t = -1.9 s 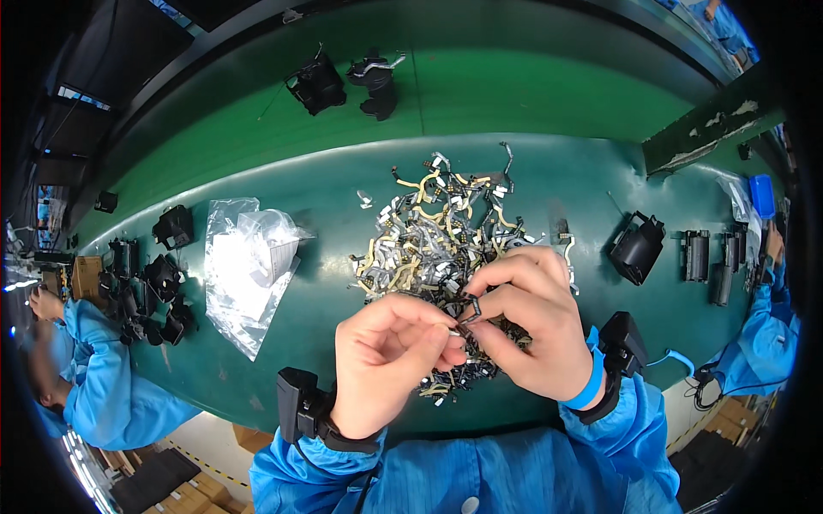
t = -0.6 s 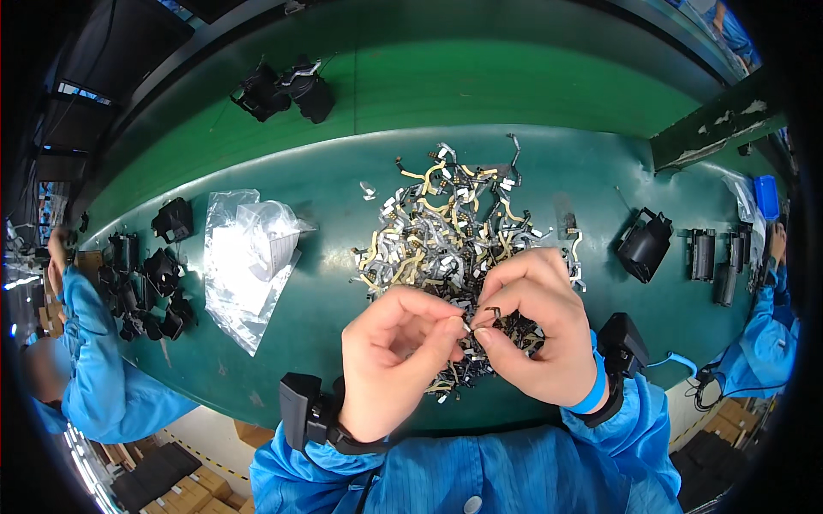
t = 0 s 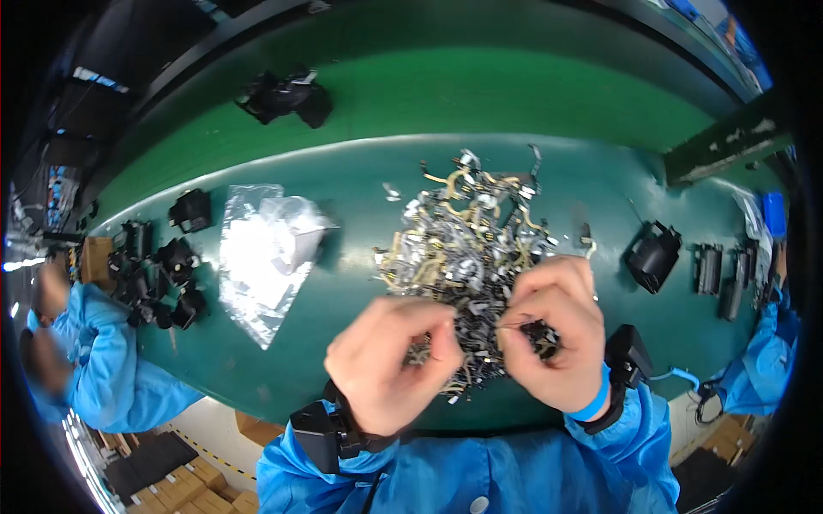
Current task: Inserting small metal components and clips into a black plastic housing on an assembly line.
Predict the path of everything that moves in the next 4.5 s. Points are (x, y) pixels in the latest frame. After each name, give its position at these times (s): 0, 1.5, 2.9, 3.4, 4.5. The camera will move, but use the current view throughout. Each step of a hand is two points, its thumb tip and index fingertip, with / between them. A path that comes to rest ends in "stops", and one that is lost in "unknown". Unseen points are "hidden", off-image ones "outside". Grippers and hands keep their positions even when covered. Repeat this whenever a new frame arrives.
black plastic housing: (653, 256) (653, 256) (515, 294) (521, 288) (494, 304)
grey flex cable with metal clip: (514, 324) (502, 330) (484, 286) (503, 291) (499, 277)
left hand: (435, 320)/(437, 308) (475, 365)/(485, 364) (426, 346)/(481, 299) (435, 354)/(503, 302) (459, 347)/(486, 283)
right hand: (510, 333)/(516, 324) (508, 358)/(502, 363) (493, 334)/(571, 256) (491, 333)/(582, 250) (483, 360)/(538, 253)

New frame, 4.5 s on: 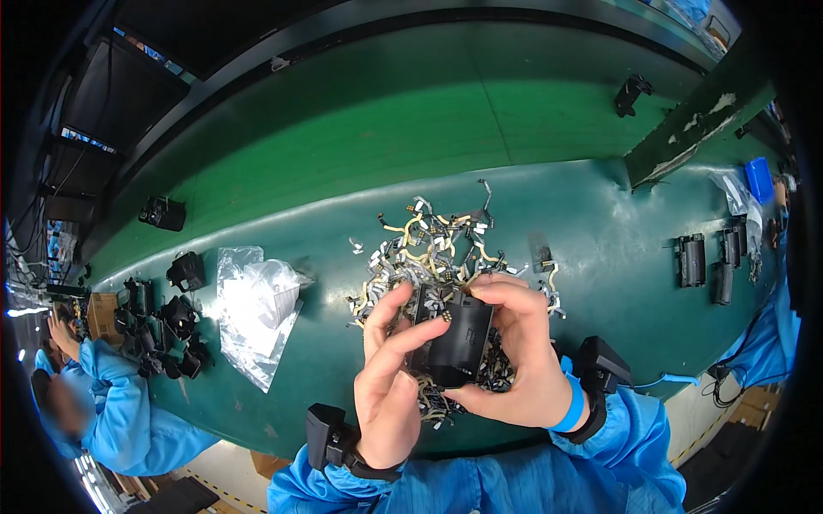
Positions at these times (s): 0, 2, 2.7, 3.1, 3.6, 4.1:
black plastic housing: (453, 337) (443, 348) (441, 355) (464, 361) (453, 358) (453, 357)
left hand: (410, 381)/(437, 321) (449, 379)/(430, 341) (462, 381)/(425, 350) (474, 390)/(448, 356) (469, 394)/(445, 352) (465, 387)/(451, 355)
right hand: (448, 388)/(478, 289) (457, 392)/(457, 318) (497, 362)/(493, 294) (502, 345)/(498, 333) (490, 370)/(487, 341) (477, 377)/(481, 339)

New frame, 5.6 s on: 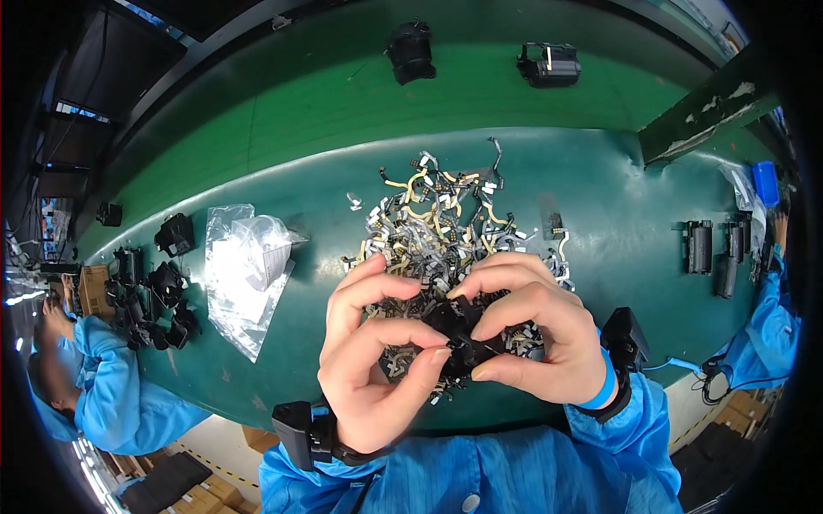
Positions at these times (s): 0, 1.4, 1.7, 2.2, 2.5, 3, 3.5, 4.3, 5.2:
black plastic housing: (463, 334) (475, 348) (476, 337) (463, 330) (473, 341) (457, 322) (523, 37) (265, 95) (265, 95)
black plastic housing: (549, 64) (549, 64) (549, 64) (549, 64) (549, 64) (549, 64) (549, 64) (406, 81) (569, 246)
left hand: (442, 351)/(437, 338) (455, 368)/(447, 349) (460, 368)/(453, 353) (444, 357)/(432, 344) (458, 370)/(455, 355) (441, 354)/(428, 339) (369, 325)/(352, 279) (440, 310)/(430, 289) (395, 298)/(391, 268)
right hand: (471, 377)/(482, 336) (471, 385)/(482, 322) (474, 384)/(476, 310) (503, 345)/(515, 337) (496, 343)/(511, 339) (483, 351)/(493, 287) (536, 61)/(551, 51) (429, 106)/(446, 86) (447, 343)/(443, 312)

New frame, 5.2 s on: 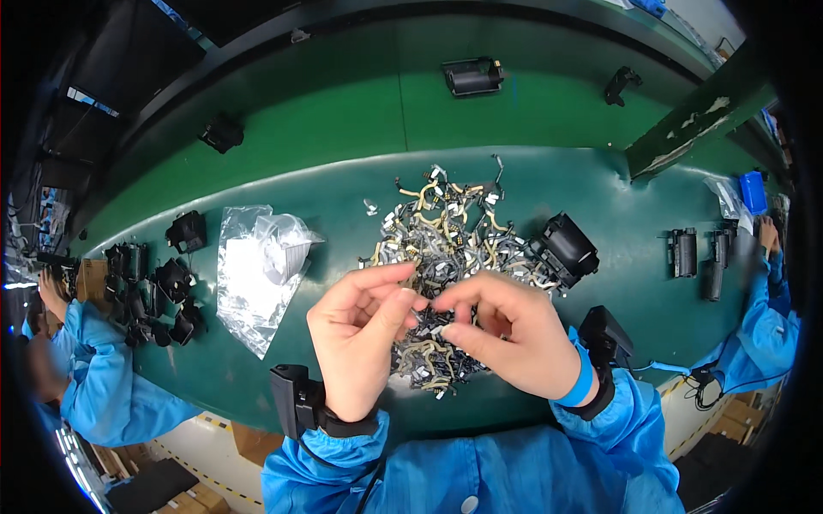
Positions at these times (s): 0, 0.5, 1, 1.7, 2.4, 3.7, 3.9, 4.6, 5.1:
grey flex cable with metal clip: (422, 296) (464, 316) (501, 293) (510, 296) (479, 303) (507, 298) (487, 314) (437, 336) (390, 309)
left hand: (408, 292)/(405, 265) (454, 326)/(449, 313) (462, 326)/(461, 305) (459, 326)/(469, 297) (447, 330)/(449, 314) (337, 306)/(333, 298) (450, 348)/(456, 333) (424, 341)/(433, 339) (386, 317)/(374, 310)
right hand: (455, 335)/(451, 306) (475, 316)/(472, 310) (492, 315)/(499, 312) (492, 326)/(496, 314) (472, 331)/(476, 315) (507, 320)/(516, 313) (489, 339)/(498, 338) (606, 290)/(591, 228) (564, 287)/(586, 203)

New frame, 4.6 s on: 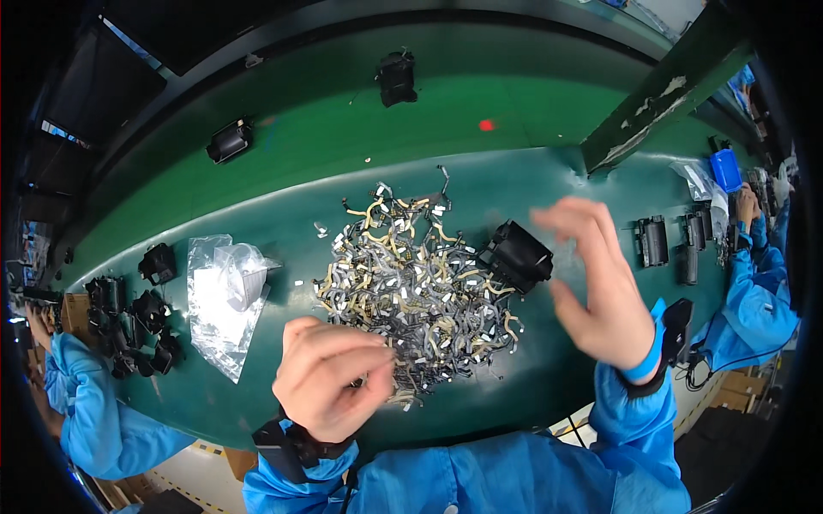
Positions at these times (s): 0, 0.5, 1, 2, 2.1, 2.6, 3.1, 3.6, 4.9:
black plastic housing: (518, 256) (513, 245) (451, 306) (451, 294) (452, 298) (439, 311) (436, 315) (447, 302) (436, 329)
grey flex cable with metal clip: (388, 350) (335, 327) (397, 297) (426, 300) (424, 297) (426, 294) (428, 291) hidden hidden
left hand: (378, 355)/(383, 353) (331, 336)/(320, 329) (347, 370)/(403, 310) (391, 367)/(436, 315) (387, 365)/(431, 312) (383, 354)/(419, 310) (393, 359)/(429, 305) (394, 378)/(424, 311) (454, 361)/(421, 324)
right hand: (562, 290)/(536, 230) (518, 290)/(529, 204) (431, 342)/(485, 261) (434, 339)/(488, 252) (434, 343)/(485, 256) (431, 365)/(462, 267) (431, 368)/(458, 270) (449, 335)/(438, 290) (477, 312)/(478, 297)

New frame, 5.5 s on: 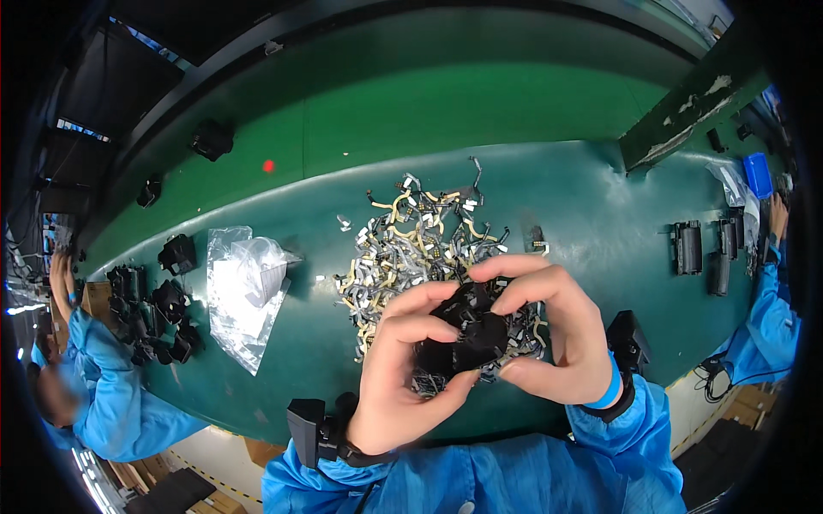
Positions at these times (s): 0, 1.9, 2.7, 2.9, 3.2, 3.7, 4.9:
black plastic housing: (465, 332) (459, 355) (460, 361) (462, 368) (466, 375) (439, 365) (351, 119)
left hand: (475, 374)/(453, 329) (443, 382)/(425, 368) (431, 367)/(430, 361) (441, 371)/(435, 361) (440, 382)/(431, 364) (398, 377)/(375, 334) (363, 317)/(355, 287)
right hand: (496, 358)/(498, 313) (472, 393)/(470, 356) (475, 391)/(466, 340) (474, 395)/(463, 346) (468, 405)/(457, 355) (433, 369)/(437, 303) (457, 313)/(471, 307)

